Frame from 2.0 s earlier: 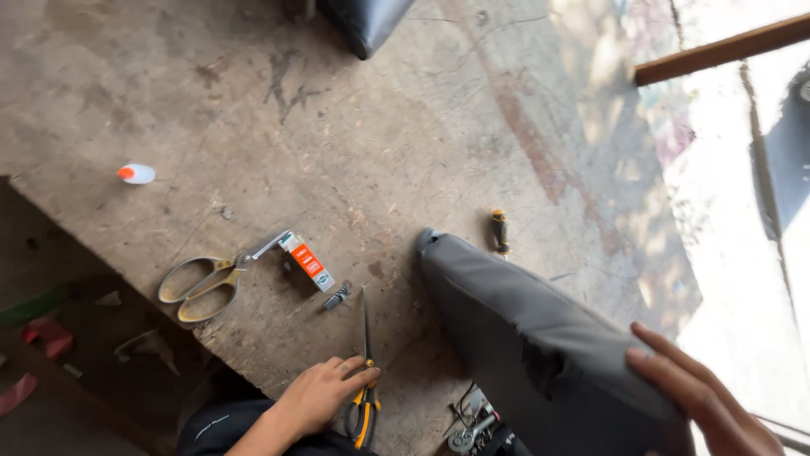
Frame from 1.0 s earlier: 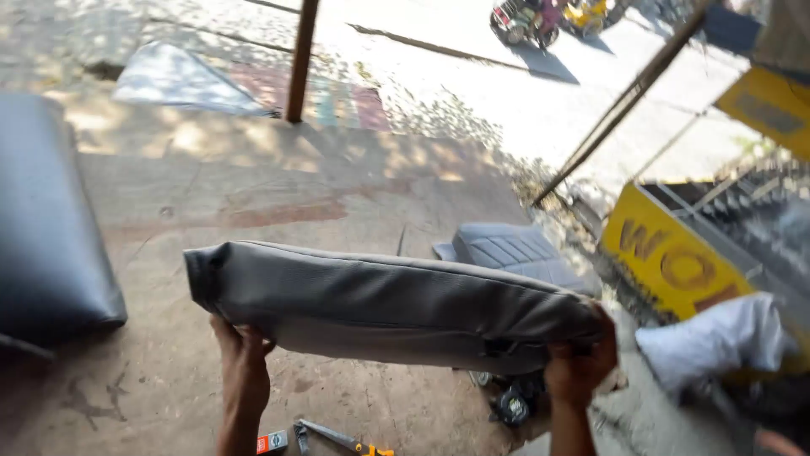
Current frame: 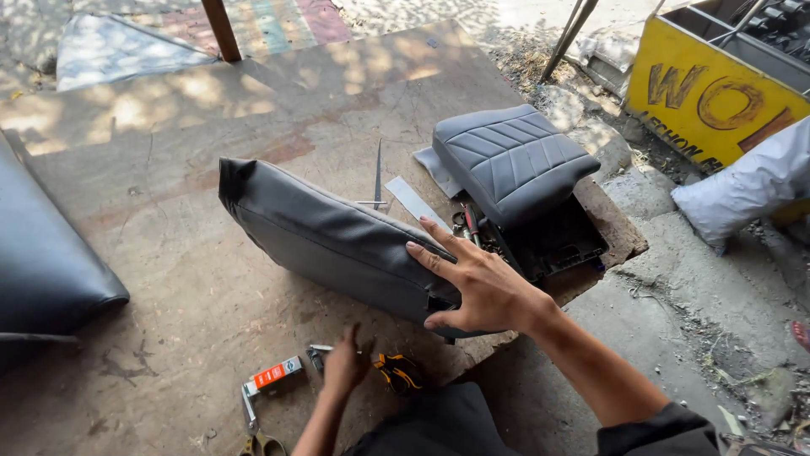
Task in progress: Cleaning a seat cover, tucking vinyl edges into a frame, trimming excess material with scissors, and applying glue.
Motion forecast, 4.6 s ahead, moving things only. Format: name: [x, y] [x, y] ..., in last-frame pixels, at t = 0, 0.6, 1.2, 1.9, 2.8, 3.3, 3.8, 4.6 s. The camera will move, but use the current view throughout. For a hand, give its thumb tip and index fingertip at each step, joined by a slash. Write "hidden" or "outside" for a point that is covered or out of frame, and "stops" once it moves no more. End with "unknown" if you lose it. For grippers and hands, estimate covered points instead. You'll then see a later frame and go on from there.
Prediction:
gray vinyl seat cushion with chevron stitching: [354, 251] [371, 258] [424, 235] [405, 250] [375, 252] [384, 239] [388, 238] [398, 237]
yellow and black scissors: [377, 364] [350, 350] [445, 350] [432, 355] [435, 345] [464, 360] [424, 343] [478, 394]
left hand: [372, 337]/[357, 322] [360, 364]/[341, 350] [448, 364]/[435, 344] [437, 364]/[425, 351] [428, 349]/[449, 357] [418, 330]/[425, 339] [435, 347]/[412, 333] [427, 329]/[416, 327]
right hand: [428, 320]/[408, 243] [445, 304]/[409, 245] [469, 250]/[430, 216] [440, 275]/[407, 242] [427, 290]/[383, 265] [433, 289]/[390, 261] [433, 289]/[393, 256] [439, 289]/[401, 256]

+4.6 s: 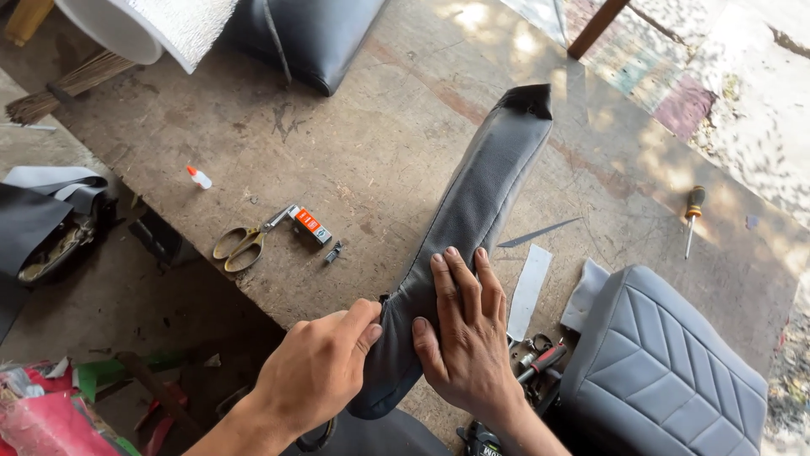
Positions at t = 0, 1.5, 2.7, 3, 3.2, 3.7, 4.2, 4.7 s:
gray vinyl seat cushion with chevron stitching: [456, 247] [456, 246] [456, 241] [455, 239] [452, 233] [454, 234] [458, 226] [456, 222]
yellow and black scissors: [323, 418] [342, 323] [342, 296] [333, 308] [339, 312] [335, 280] [329, 263] [322, 263]
left hand: [375, 330]/[375, 318] [335, 332]/[351, 309] [349, 306]/[343, 298] [331, 313]/[321, 308] [336, 319]/[330, 309] [350, 295]/[342, 287] [349, 288]/[325, 271] [346, 289]/[325, 279]
right hand: [421, 322]/[436, 261] [415, 337]/[444, 271] [445, 309]/[436, 275] [441, 308]/[434, 273] [442, 303]/[435, 267] [441, 306]/[430, 272] [431, 303]/[428, 270] [421, 301]/[425, 264]

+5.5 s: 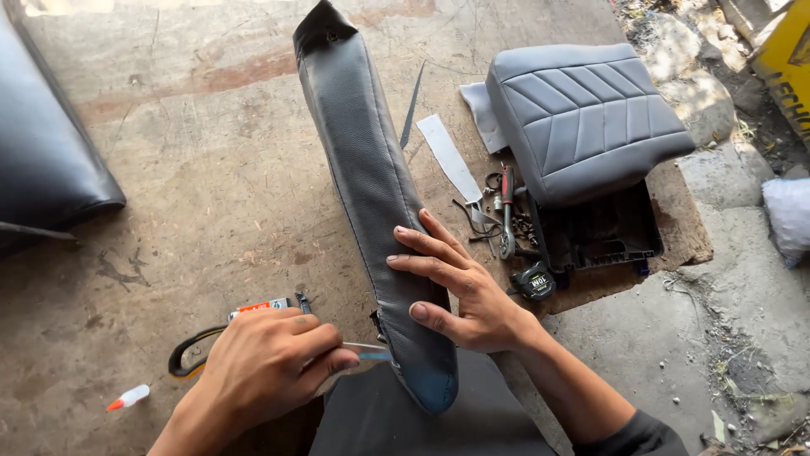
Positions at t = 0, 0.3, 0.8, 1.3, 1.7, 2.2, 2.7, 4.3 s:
gray vinyl seat cushion with chevron stitching: [373, 209] [366, 208] [362, 218] [357, 216] [387, 218] [387, 218] [394, 216] [360, 232]
yellow and black scissors: [310, 345] [315, 346] [301, 359] [345, 310] [392, 296] [408, 299] [428, 298] [409, 309]
left hand: [353, 356]/[319, 356] [363, 361]/[329, 361] [347, 364]/[313, 367] [371, 316]/[345, 314] [434, 315]/[399, 298] [446, 313]/[399, 323] [463, 316]/[417, 322] [417, 317]/[412, 307]
right hand: [413, 310]/[392, 264] [410, 303]/[385, 266] [401, 363]/[386, 259] [404, 296]/[406, 215] [400, 222]/[392, 165] [443, 275]/[437, 206] [468, 303]/[464, 240] [439, 280]/[430, 221]

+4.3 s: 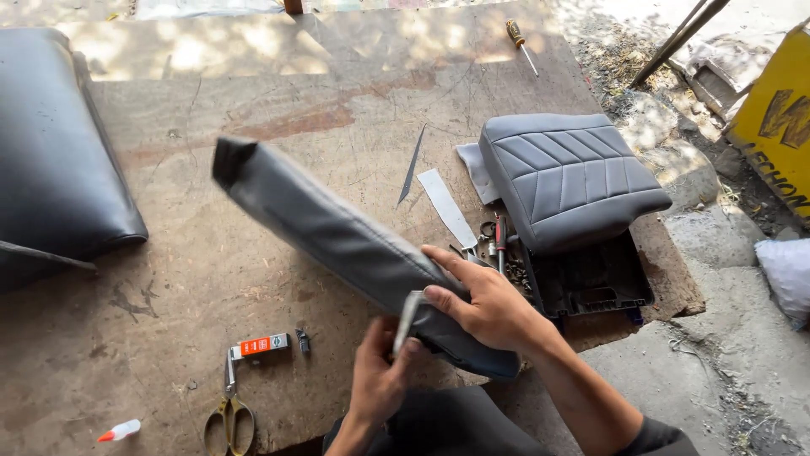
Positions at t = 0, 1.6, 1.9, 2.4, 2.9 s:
gray vinyl seat cushion with chevron stitching: [361, 257] [374, 316] [365, 281] [346, 256] [349, 259]
yellow and black scissors: [402, 332] [222, 444] [208, 403] [199, 336] [185, 370]
left hand: [410, 338]/[406, 332] [265, 443]/[260, 433] [243, 365]/[226, 404] [239, 281]/[221, 316] [196, 308]/[196, 321]
right hand: [429, 298]/[423, 249] [473, 271]/[482, 279] [470, 258]/[472, 267] [438, 332]/[427, 341] [437, 295]/[446, 308]

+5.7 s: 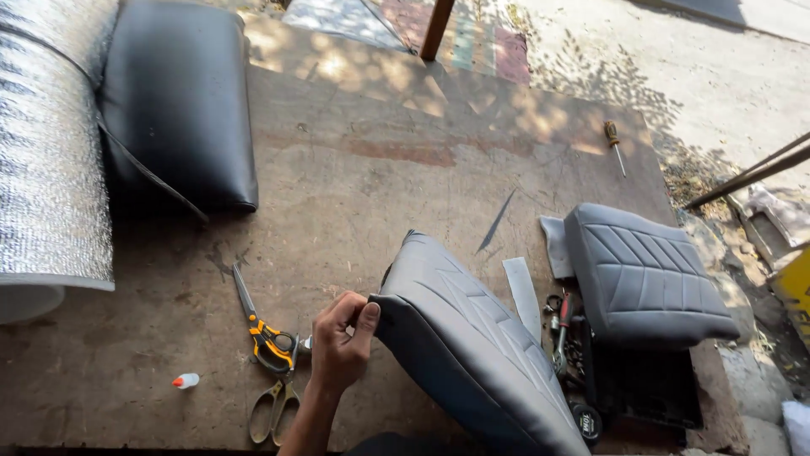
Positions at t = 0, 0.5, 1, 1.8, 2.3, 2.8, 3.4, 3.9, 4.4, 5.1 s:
gray vinyl seat cushion with chevron stitching: [475, 355] [481, 374] [462, 356] [576, 369] [641, 449] outside outside outside outside outside
left hand: [372, 303]/[369, 321] [375, 318]/[381, 323] [367, 348]/[373, 306] [437, 422]/[417, 296] [472, 440]/[495, 347] outside/[465, 382] outside outside outside outside

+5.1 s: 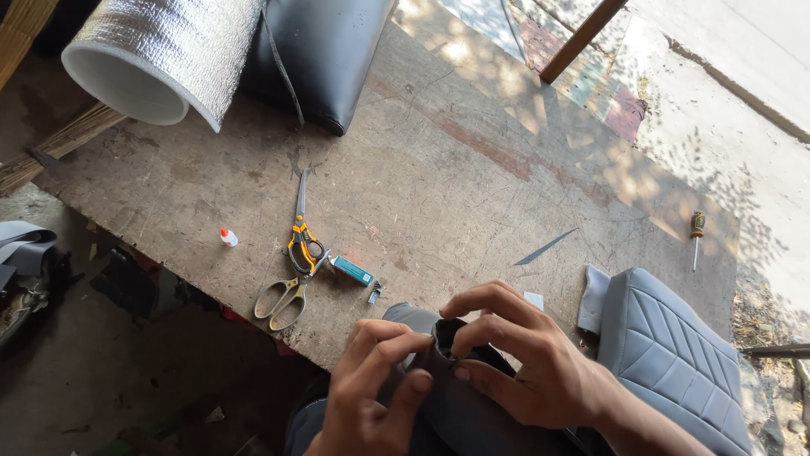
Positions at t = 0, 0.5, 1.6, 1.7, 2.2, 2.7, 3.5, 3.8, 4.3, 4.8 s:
gray vinyl seat cushion with chevron stitching: [475, 405] [496, 391] [536, 339] [540, 347] [559, 385] [577, 434] [565, 455] [566, 455] [558, 416] [533, 443]
left hand: [422, 374]/[428, 341] [451, 343]/[477, 319] [472, 289]/[474, 300] [463, 291]/[463, 298] [456, 295]/[449, 313] [460, 317]/[459, 328] [454, 336]/[460, 344] [459, 336]/[459, 347] [407, 360]/[416, 345] [419, 360]/[428, 350]
right hand: [460, 364]/[457, 356] [497, 331]/[488, 313] [455, 329]/[476, 343] [452, 335]/[474, 340] [431, 335]/[454, 348] [420, 339]/[447, 355] [425, 346]/[439, 360] [425, 355]/[429, 365] [434, 337]/[462, 313] [452, 346]/[450, 318]

